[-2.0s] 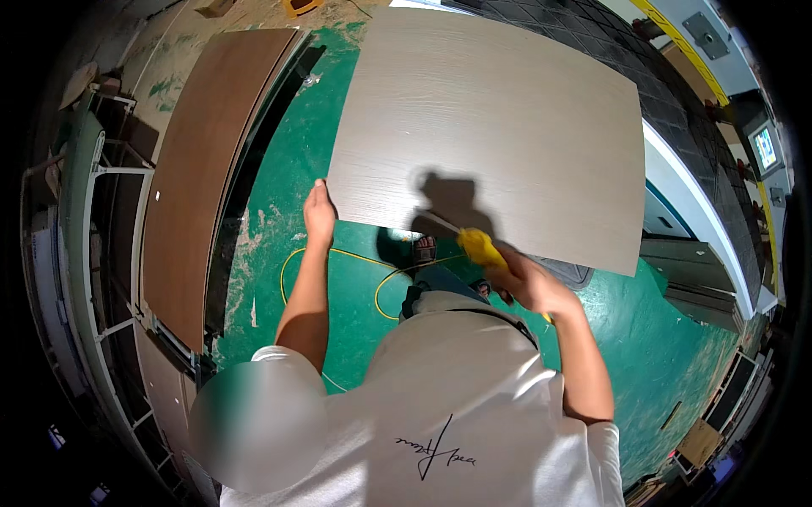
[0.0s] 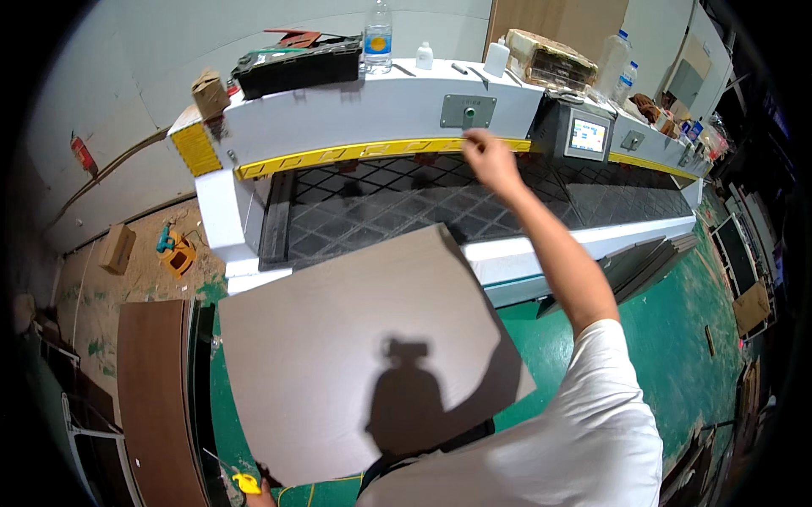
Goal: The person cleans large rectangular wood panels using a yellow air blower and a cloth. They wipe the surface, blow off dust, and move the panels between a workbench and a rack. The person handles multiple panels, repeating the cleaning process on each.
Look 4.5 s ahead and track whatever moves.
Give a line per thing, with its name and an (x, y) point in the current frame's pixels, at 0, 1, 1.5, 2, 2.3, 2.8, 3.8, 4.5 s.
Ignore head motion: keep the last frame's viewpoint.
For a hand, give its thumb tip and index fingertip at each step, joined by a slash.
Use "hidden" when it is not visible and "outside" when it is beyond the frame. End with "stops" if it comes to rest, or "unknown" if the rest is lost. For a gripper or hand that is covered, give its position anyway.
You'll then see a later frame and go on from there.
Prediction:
yellow air blower gun with hose: (246, 483) (308, 503) outside outside outside (334, 497) outside outside
small dark metal scraper blade: (480, 76) (409, 241) (412, 230) (414, 221) hidden hidden (328, 506) (568, 342)
left hand: (269, 478)/(248, 477) (330, 496)/(328, 503) (330, 504)/outside (337, 497)/(322, 496) (340, 492)/(337, 500) (341, 481)/(340, 487) outside (437, 506)/(435, 506)
right hand: (464, 145)/(466, 136) (407, 235)/(409, 247) (404, 236)/(404, 232) (422, 223)/(427, 223) (299, 285)/(303, 283) (251, 358)/(252, 353) (342, 491)/(338, 492) (578, 336)/(571, 338)

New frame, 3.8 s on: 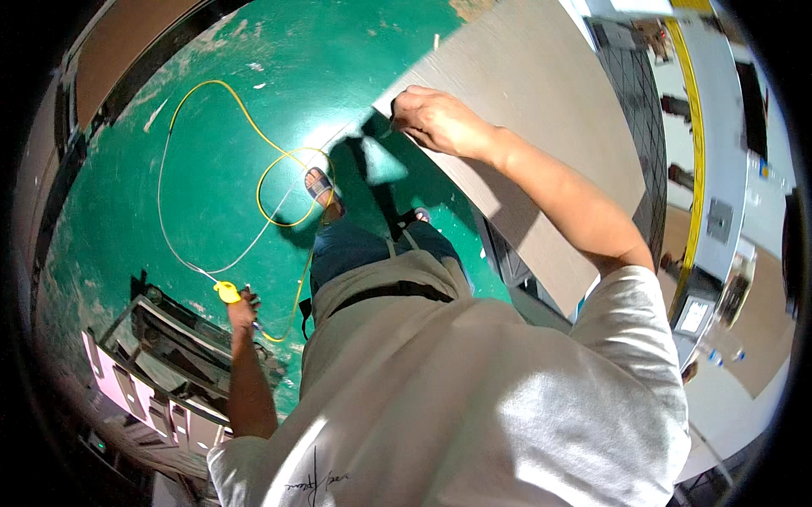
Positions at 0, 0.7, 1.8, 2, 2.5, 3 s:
yellow air blower gun with hose: (227, 293) (329, 249) (475, 137) (556, 169) (532, 185) (469, 231)
small dark metal scraper blade: (392, 117) (574, 328) (710, 223) (748, 253) hidden hidden
left hand: (245, 287)/(249, 288) (353, 257)/(345, 254) (487, 173)/(479, 158) (558, 209)/(544, 208) (542, 210)/(540, 214) (463, 185)/(442, 174)
right hand: (404, 132)/(398, 125) (568, 334)/(566, 329) (702, 225)/(703, 225) (741, 251)/(744, 251) (624, 207)/(619, 187) (484, 263)/(468, 237)

